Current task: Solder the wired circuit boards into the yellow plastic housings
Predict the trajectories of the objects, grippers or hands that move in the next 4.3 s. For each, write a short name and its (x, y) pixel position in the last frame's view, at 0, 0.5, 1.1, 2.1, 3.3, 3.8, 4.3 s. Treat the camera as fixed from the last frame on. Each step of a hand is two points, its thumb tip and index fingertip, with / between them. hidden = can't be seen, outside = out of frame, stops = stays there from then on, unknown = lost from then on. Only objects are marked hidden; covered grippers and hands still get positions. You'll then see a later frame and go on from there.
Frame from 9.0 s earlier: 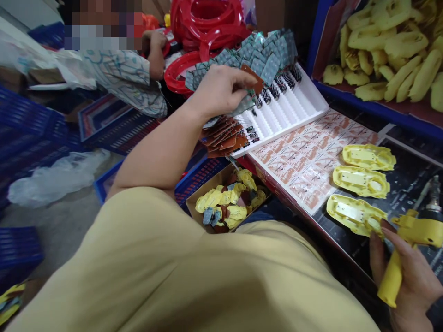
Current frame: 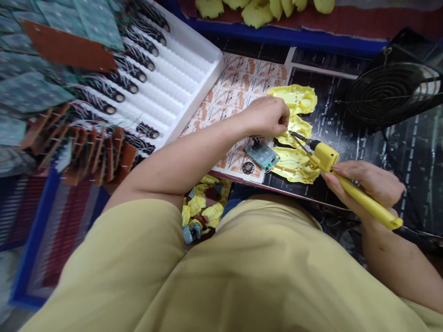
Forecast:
yellow soldering gun: (327, 160) (338, 157) (347, 154) (335, 152) hidden hidden (335, 105)
yellow plastic housing: (294, 99) (294, 99) (294, 99) (294, 99) (306, 102) (295, 112) (295, 112)
green wired circuit board: (258, 138) (258, 139) (251, 126) (243, 123) (262, 133) stops
left hand: (277, 129)/(283, 131) (277, 130)/(283, 131) (242, 113)/(246, 115) (281, 125)/(288, 130) (288, 103)/(293, 104) (155, 132)/(156, 110) (94, 79)/(110, 86)
right hand: (320, 171)/(330, 177) (331, 170)/(342, 172) (334, 169)/(368, 147) (331, 161)/(339, 166) unknown

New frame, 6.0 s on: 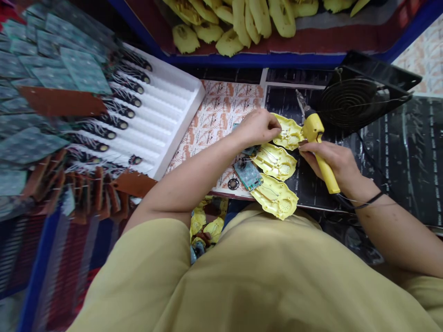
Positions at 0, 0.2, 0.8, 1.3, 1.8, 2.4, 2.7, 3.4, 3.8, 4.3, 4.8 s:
yellow soldering gun: (314, 132) (338, 135) (325, 157) (323, 155) (318, 154) (329, 153) (330, 154) (317, 156) (328, 158) (336, 155) (342, 155)
right hand: (301, 154)/(296, 152) (313, 163)/(310, 158) (323, 171)/(334, 151) (321, 167)/(333, 152) (313, 168)/(322, 169) (327, 166)/(347, 141) (328, 167)/(351, 143) (317, 168)/(326, 173) (323, 171)/(331, 174) (333, 166)/(339, 171) (335, 174)/(355, 149)

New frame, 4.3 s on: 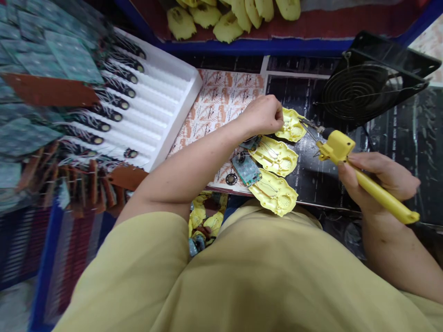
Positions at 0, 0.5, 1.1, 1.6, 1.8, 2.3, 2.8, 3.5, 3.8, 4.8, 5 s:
yellow soldering gun: (339, 149) (345, 149) (347, 155) (343, 154) (342, 154) (341, 152) (301, 123) (279, 113) (269, 121) (286, 116) (287, 111)
small round black speaker: hidden hidden hidden hidden hidden hidden hidden (254, 152) (253, 150) (262, 145) (268, 144)
left hand: (273, 126)/(278, 127) (274, 127)/(279, 128) (250, 145)/(244, 123) (233, 128)/(240, 126) (239, 151)/(246, 144) (242, 152)/(241, 146) (248, 143)/(241, 148) (248, 159)/(248, 154) (243, 149)/(245, 149) (251, 155)/(264, 145) (249, 157)/(259, 154)
right hand: (335, 162)/(342, 167) (337, 171)/(360, 143) (344, 164)/(355, 146) (339, 166)/(356, 149) (338, 166)/(354, 149) (338, 181)/(360, 144) (273, 158)/(281, 152) (255, 152)/(266, 143) (244, 166)/(253, 150) (256, 156)/(272, 139) (261, 152)/(279, 131)

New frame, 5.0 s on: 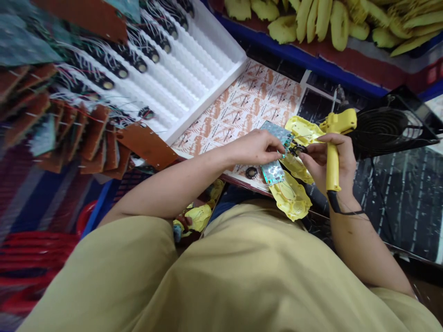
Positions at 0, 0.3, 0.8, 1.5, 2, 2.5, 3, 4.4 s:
yellow soldering gun: (337, 126) (350, 117) (337, 98) (332, 101) (328, 102) (332, 100) hidden (347, 154)
small round black speaker: (299, 149) (309, 145) (312, 130) stops
left hand: (274, 156)/(282, 156) (281, 151)/(283, 149) (289, 131)/(288, 137) (305, 123)/(299, 128) (296, 129)/(299, 131) (299, 129)/(303, 132) (294, 126)/(298, 128) (294, 127)/(299, 129)
right hand: (297, 155)/(319, 141) (308, 149)/(333, 130) (312, 126)/(315, 112) (305, 127)/(310, 120) (310, 134)/(309, 122) (303, 130)/(306, 119) unknown

